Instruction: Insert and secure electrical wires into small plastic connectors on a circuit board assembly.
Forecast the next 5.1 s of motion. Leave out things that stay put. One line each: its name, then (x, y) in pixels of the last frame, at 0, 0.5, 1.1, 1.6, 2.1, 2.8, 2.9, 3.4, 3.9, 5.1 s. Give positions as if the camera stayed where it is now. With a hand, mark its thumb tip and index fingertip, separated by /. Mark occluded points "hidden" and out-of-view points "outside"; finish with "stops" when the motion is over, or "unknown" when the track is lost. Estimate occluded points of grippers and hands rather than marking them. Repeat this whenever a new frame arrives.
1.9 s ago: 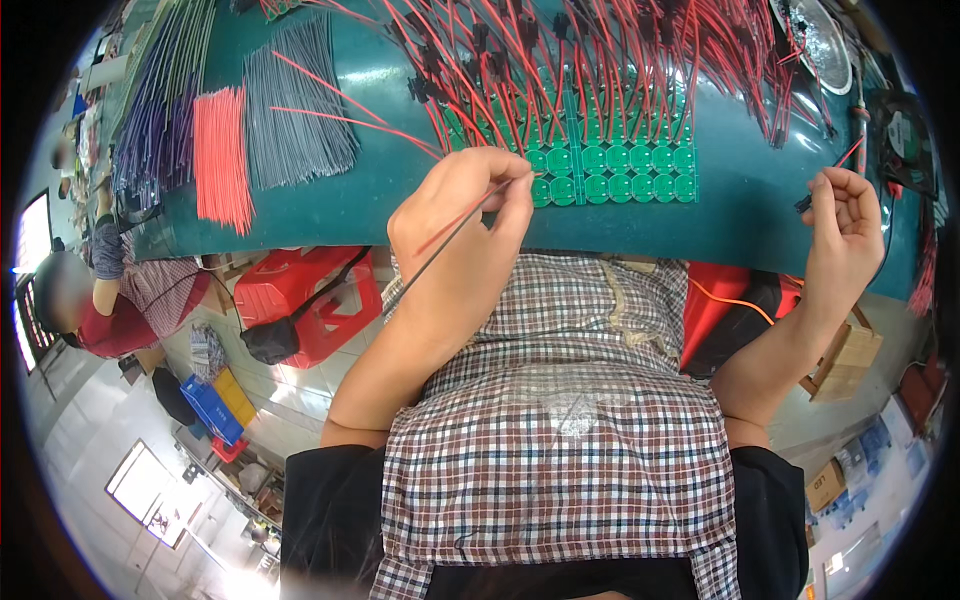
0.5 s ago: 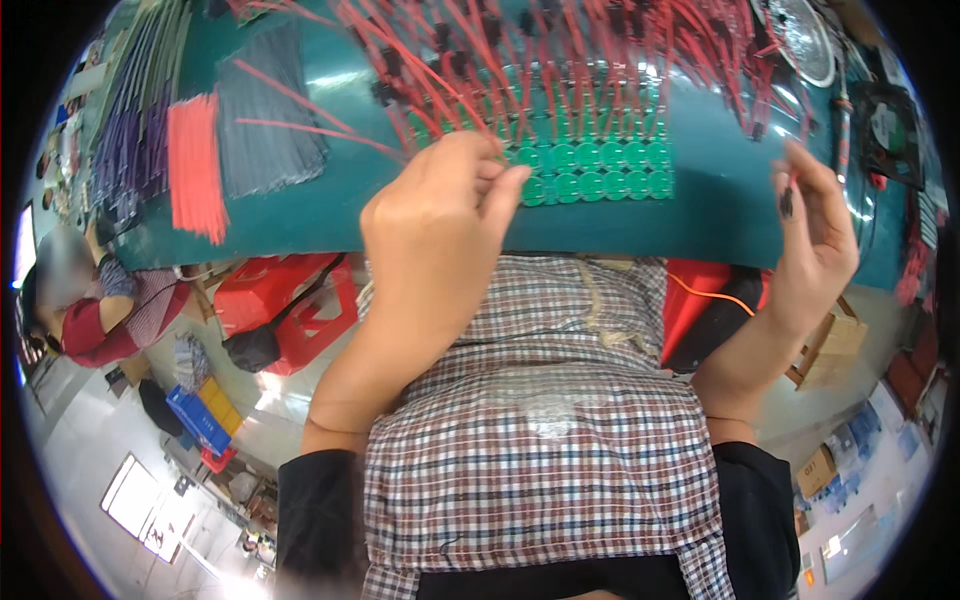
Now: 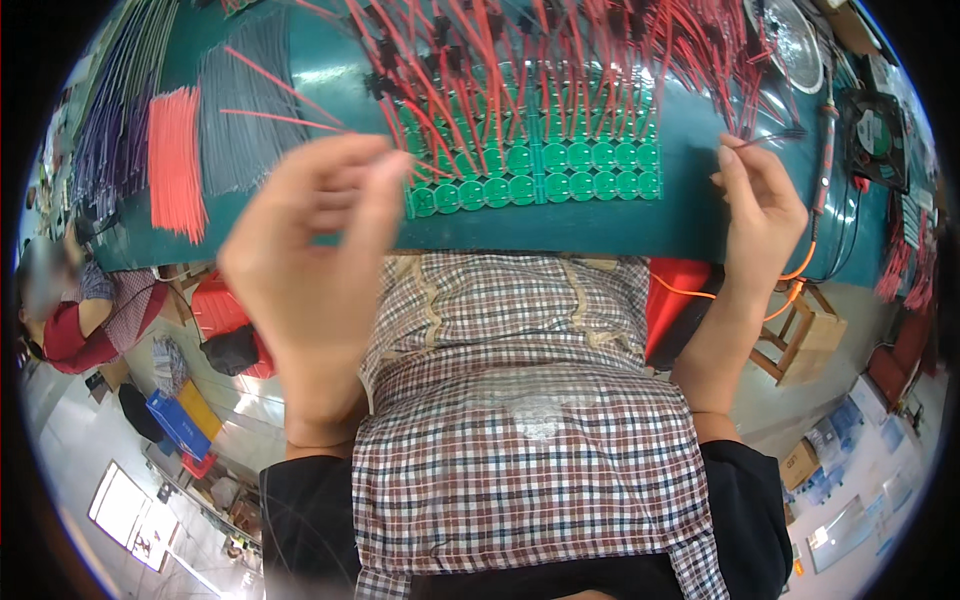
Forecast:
red and grey wire pair: hidden hidden (238, 119) (211, 156) (258, 204) (414, 227) (413, 227) (415, 221) (414, 193) (432, 184)
red-black lead with black connector: (765, 138) (602, 148) (603, 166) (577, 162) (532, 149) hidden hidden hidden hidden hidden
left hand: (388, 163)/(371, 138) (180, 178)/(173, 189) (241, 124)/(237, 133) (215, 140)/(216, 147) (310, 204)/(302, 200) (510, 181)/(506, 169) (511, 179)/(505, 168) (510, 174)/(504, 166) (511, 174)/(501, 165) (514, 170)/(506, 158)
right hand: (723, 151)/(726, 142) (544, 164)/(551, 152) (540, 164)/(556, 157) (538, 170)/(552, 146) (536, 171)/(537, 160) (741, 127)/(749, 133) (740, 127)/(748, 133) (739, 132)/(743, 136) stops

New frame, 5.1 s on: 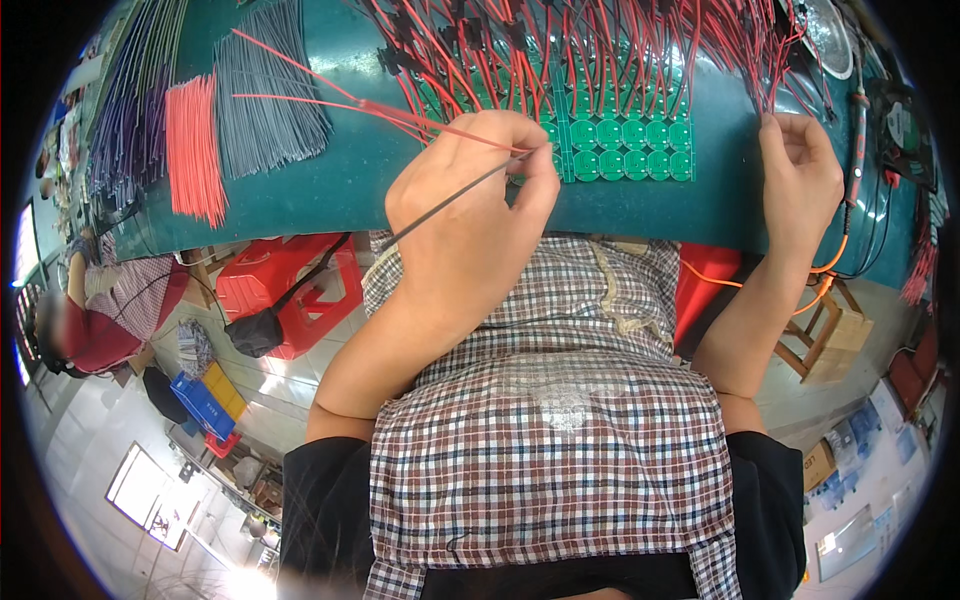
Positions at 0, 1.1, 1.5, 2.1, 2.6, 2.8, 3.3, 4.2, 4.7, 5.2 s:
red and grey wire pair: (453, 162) (499, 89) hidden hidden hidden hidden hidden hidden hidden hidden
red and grey wire pair: hidden hidden hidden hidden hidden hidden hidden (247, 106) (236, 162) (326, 208)
red-black lead with black connector: (778, 75) (788, 90) (813, 167) (766, 127) (706, 189) (668, 133) (666, 127) (665, 144) (633, 118) (626, 121)
left hand: (538, 148)/(530, 135) (535, 148)/(527, 132) (547, 162)/(542, 146) outside/(584, 592) (507, 580)/(556, 559) (294, 187)/(305, 170) (205, 161)/(200, 172) (262, 109)/(264, 121) (283, 163)/(282, 153) (404, 188)/(399, 172)
right hand: (767, 118)/(771, 122) (797, 132)/(795, 123) (812, 162)/(820, 172) (742, 129)/(745, 122) (650, 159)/(643, 142) (612, 144)/(614, 140) (609, 144)/(632, 153) (608, 146)/(618, 142) (603, 145)/(628, 119) (608, 145)/(624, 147)

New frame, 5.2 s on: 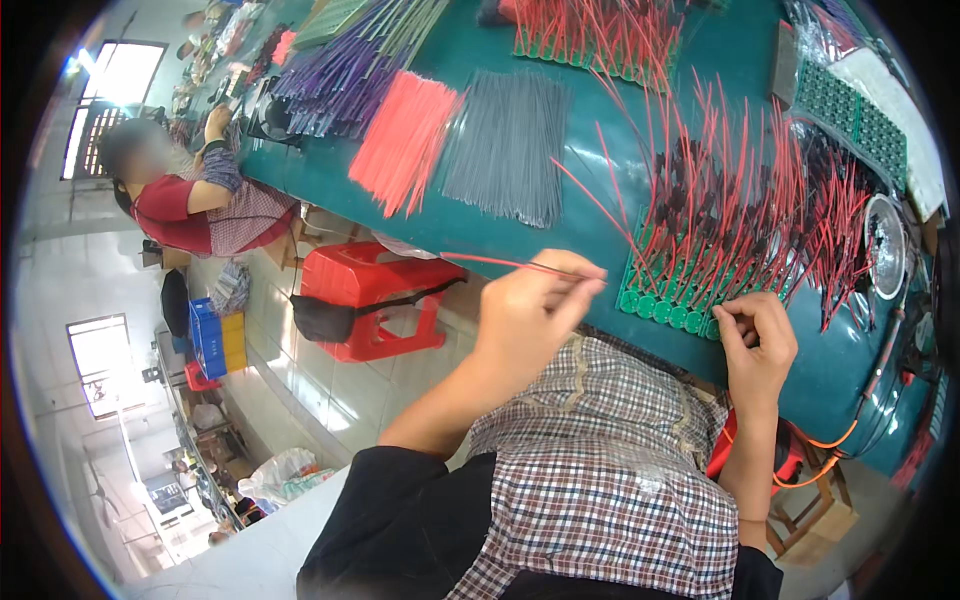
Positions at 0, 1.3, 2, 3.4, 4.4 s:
red and grey wire pair: (522, 265) (629, 338) (628, 354) hidden hidden
red-black lead with black connector: hidden (845, 302) (854, 306) (762, 315) (764, 324)
left hand: (589, 283)/(592, 270) (693, 315)/(698, 308) (688, 310)/(698, 306) (708, 309)/(694, 303) (381, 151)/(366, 158)
right hand: (720, 310)/(731, 314) (829, 327)/(835, 317) (831, 329)/(836, 319) (732, 313)/(745, 311) (733, 315)/(743, 313)

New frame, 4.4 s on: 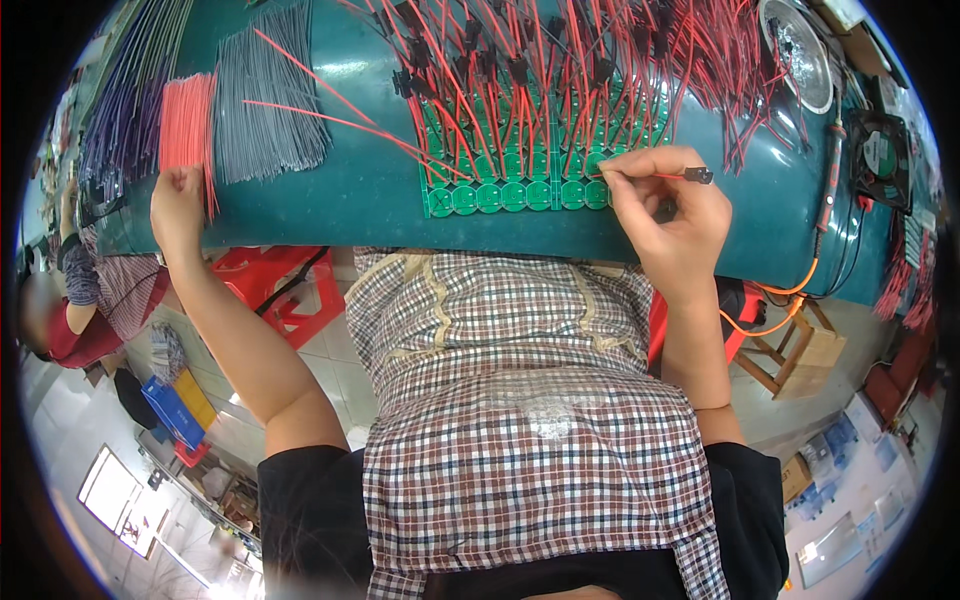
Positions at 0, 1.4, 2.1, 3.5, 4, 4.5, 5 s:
red and grey wire pair: hidden (231, 162) (489, 242) (528, 95) hidden hidden hidden
red-black lead with black connector: (660, 175) (599, 148) hidden hidden hidden hidden hidden
red-black lead with black connector: hidden hidden hidden (731, 141) (745, 170) (675, 170) (677, 186)
left hand: (193, 163)/(185, 176) (254, 164)/(256, 156) (569, 194)/(569, 183) (590, 176)/(578, 163) (587, 172)/(573, 170) (166, 153)/(170, 155) (193, 173)/(186, 184)
right hand: (613, 175)/(624, 170) (603, 171)/(614, 160) (731, 151)/(742, 153) (735, 158)/(739, 162) (699, 169)/(704, 165) (625, 172)/(640, 164) (626, 176)/(641, 171)

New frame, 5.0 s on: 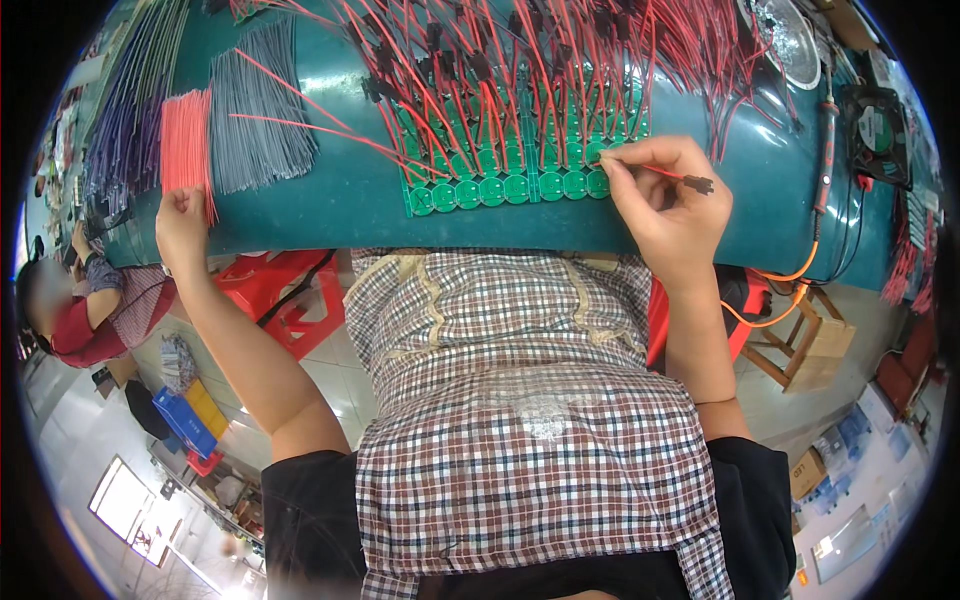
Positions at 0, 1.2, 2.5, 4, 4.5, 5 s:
red and grey wire pair: hidden (230, 167) (506, 233) (571, 183) hidden hidden
red-black lead with black connector: (663, 172) (601, 136) hidden hidden hidden hidden
red-black lead with black connector: hidden hidden (775, 124) (770, 140) (705, 178) (677, 162)
left hand: (194, 186)/(189, 196) (230, 152)/(234, 149) (577, 172)/(576, 161) (588, 170)/(581, 168) (593, 159)/(574, 156) (163, 143)/(163, 154)
right hand: (610, 167)/(624, 160) (602, 160)/(611, 150) (761, 151)/(767, 160) (744, 148)/(746, 139) (655, 163)/(668, 155) (626, 163)/(638, 156)

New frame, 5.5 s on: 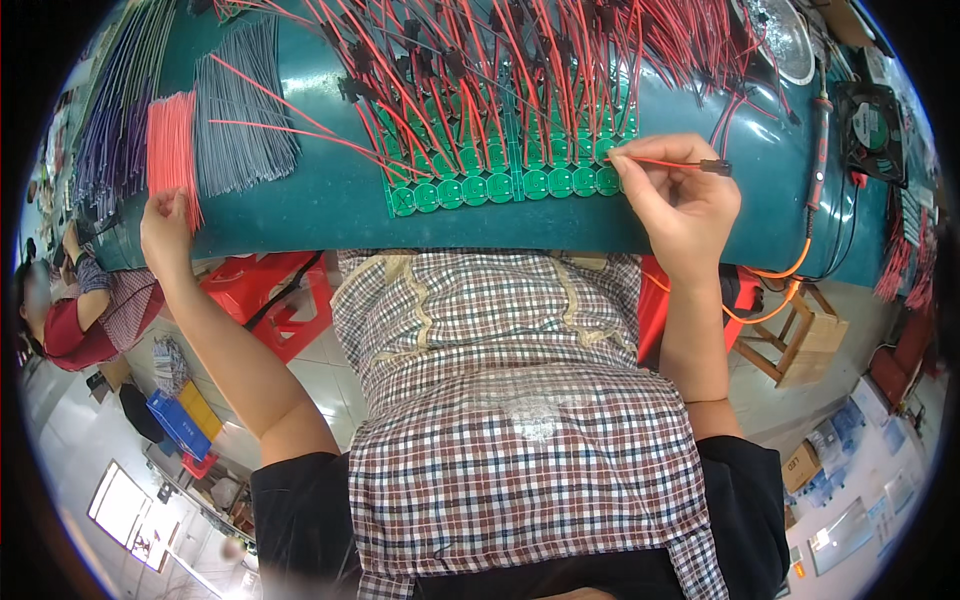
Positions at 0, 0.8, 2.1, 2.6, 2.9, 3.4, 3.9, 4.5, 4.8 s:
red and grey wire pair: hidden hidden (193, 146) (222, 175) (242, 246) (501, 207) (508, 216) (533, 242) (536, 123)
red-black lead with black connector: (675, 163) (682, 155) (679, 180) (646, 139) (627, 112) (625, 105) stops
red-black lead with black connector: hidden hidden hidden hidden hidden (727, 114) (727, 121) (758, 125) (777, 137)
left hand: (177, 186)/(170, 193) (180, 185)/(174, 194) (192, 150)/(192, 146) (297, 189)/(289, 185) (327, 205)/(309, 188) (590, 171)/(585, 164) (589, 167)/(587, 164) (583, 174)/(591, 163) (604, 171)/(599, 152)
right hand: (620, 162)/(633, 148) (622, 157)/(635, 151) (622, 162)/(640, 153) (609, 151)/(624, 121) (605, 152)/(628, 136) (721, 130)/(739, 139) (728, 153)/(730, 153) (751, 150)/(754, 155) (752, 148)/(751, 138)

